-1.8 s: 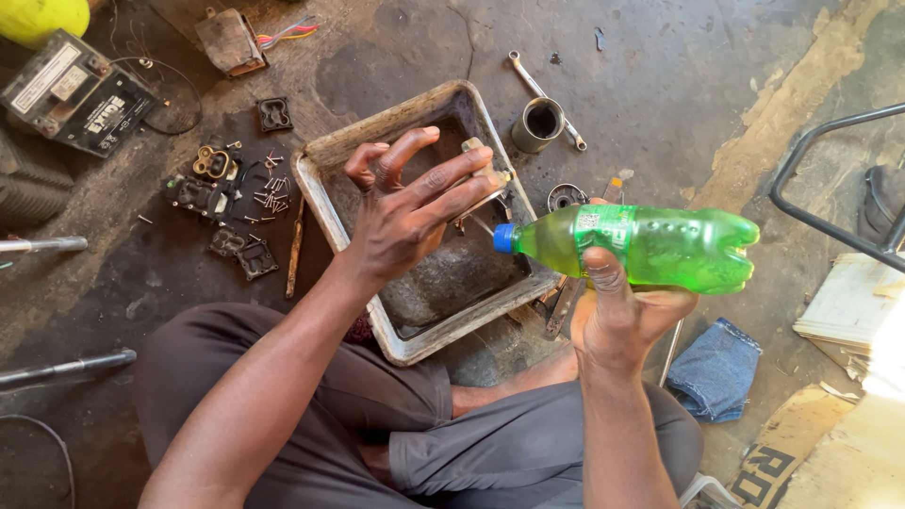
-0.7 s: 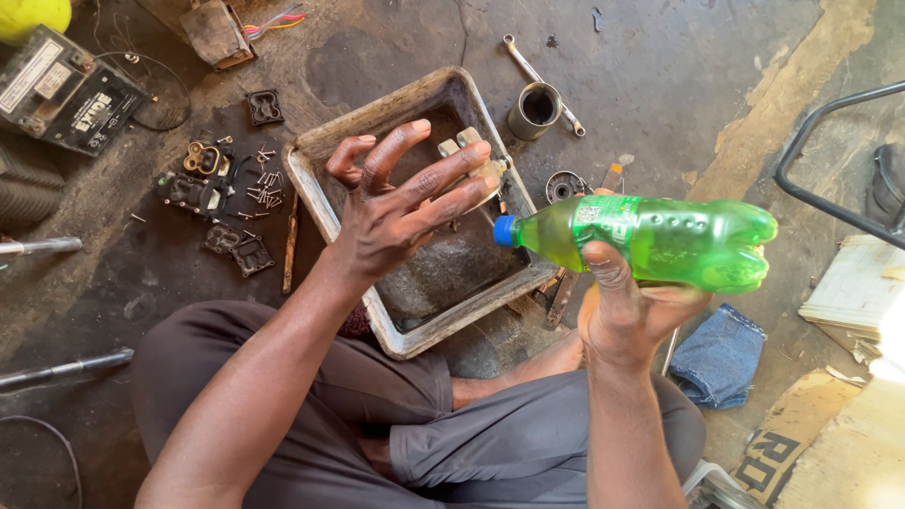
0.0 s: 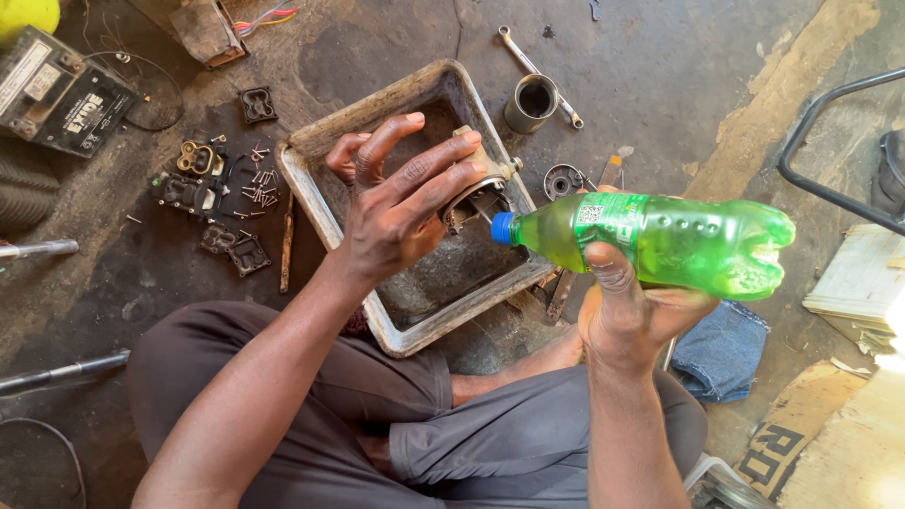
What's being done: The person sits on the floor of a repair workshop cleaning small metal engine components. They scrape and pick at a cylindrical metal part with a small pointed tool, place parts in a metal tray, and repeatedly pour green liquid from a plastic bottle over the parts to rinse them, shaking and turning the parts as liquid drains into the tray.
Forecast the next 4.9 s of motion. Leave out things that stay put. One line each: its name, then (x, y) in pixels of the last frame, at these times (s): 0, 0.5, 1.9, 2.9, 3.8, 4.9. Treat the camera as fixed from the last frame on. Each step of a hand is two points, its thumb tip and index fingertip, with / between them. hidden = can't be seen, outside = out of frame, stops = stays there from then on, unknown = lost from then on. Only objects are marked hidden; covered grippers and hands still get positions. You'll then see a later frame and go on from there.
green plastic bottle with blue cap: (651, 242) (648, 243) (668, 229) (677, 200) (654, 222) (655, 194)
cylindrical metal engine part: (475, 187) (481, 202) (490, 193) (408, 173) (483, 182) (457, 172)
left hand: (455, 188)/(475, 169) (487, 229)/(490, 167) (489, 215)/(504, 168) (427, 179)/(458, 162) (461, 198)/(493, 173) (462, 191)/(458, 143)
right hand: (595, 248)/(674, 201) (593, 251)/(648, 214) (614, 230)/(674, 206) (700, 203)/(680, 162) (601, 223)/(655, 197) (635, 214)/(671, 155)

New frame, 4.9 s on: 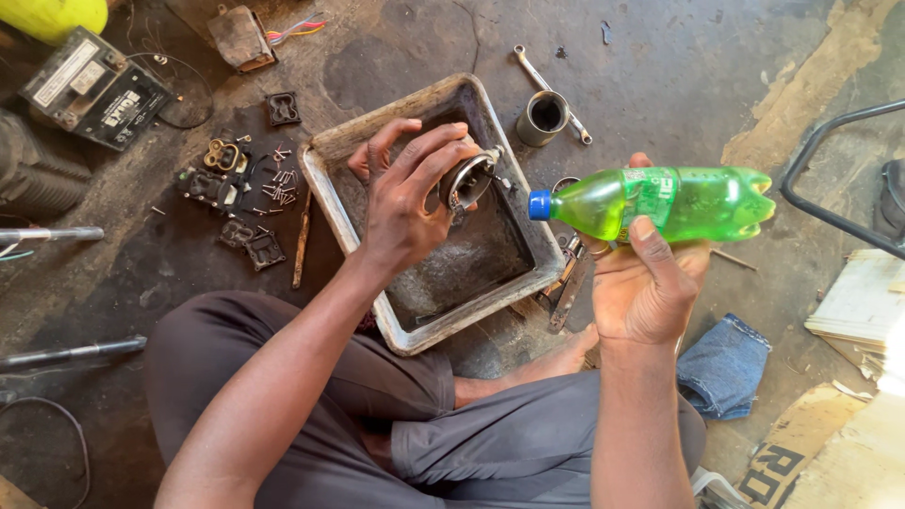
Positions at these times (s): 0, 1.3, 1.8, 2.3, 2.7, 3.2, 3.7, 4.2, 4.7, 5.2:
green plastic bottle with blue cap: (658, 204) (640, 235) (666, 246) (645, 249) (664, 250) (658, 246) (660, 250) (647, 256) (681, 260) (684, 258)
cylindrical metal engine part: (468, 177) (484, 184) (489, 188) (489, 179) (480, 169) (478, 163) (485, 172) (492, 192) (494, 195) (502, 205)
left hand: (471, 197)/(470, 149) (473, 202)/(491, 158) (479, 207)/(499, 164) (479, 198)/(498, 174) (478, 205)/(506, 188) (454, 180)/(486, 168) (462, 181)/(494, 169) (463, 205)/(488, 162) (485, 214)/(495, 165) (505, 230)/(506, 174)
right hand: (638, 222)/(675, 168) (594, 235)/(652, 194) (616, 243)/(686, 208) (595, 254)/(657, 210) (611, 252)/(679, 207) (613, 249)/(677, 202) (609, 253)/(677, 210) (598, 258)/(668, 210) (627, 259)/(709, 222) (632, 260)/(713, 220)

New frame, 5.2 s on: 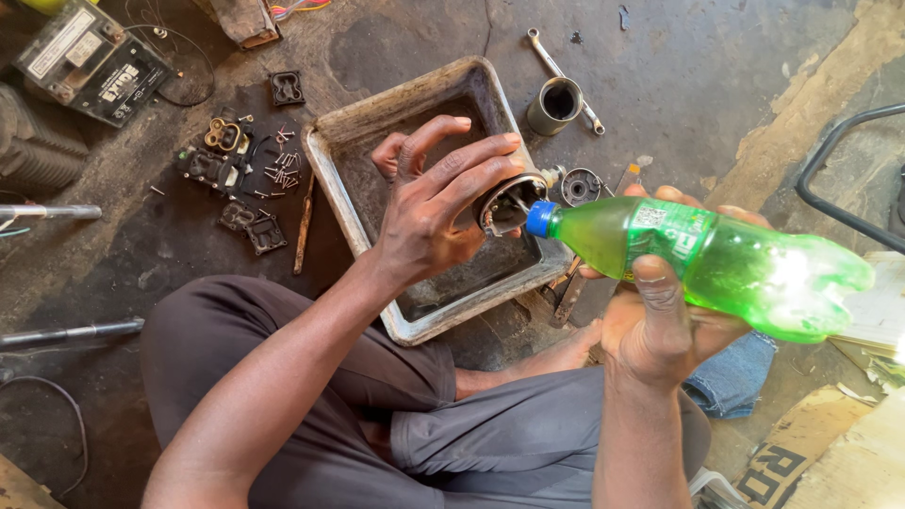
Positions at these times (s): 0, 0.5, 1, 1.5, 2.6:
green plastic bottle with blue cap: (699, 257) (695, 254) (708, 216) (700, 210) (690, 251)
cylindrical metal engine part: (511, 197) (514, 199) (470, 135) (415, 168) (498, 179)
left hand: (512, 222)/(515, 164) (516, 230)/(514, 165) (474, 164)/(503, 158) (436, 172)/(456, 158) (480, 198)/(513, 162)
right hand: (644, 257)/(730, 219) (639, 253)/(722, 215) (719, 230)/(729, 172) (718, 223)/(714, 171) (636, 246)/(717, 210)

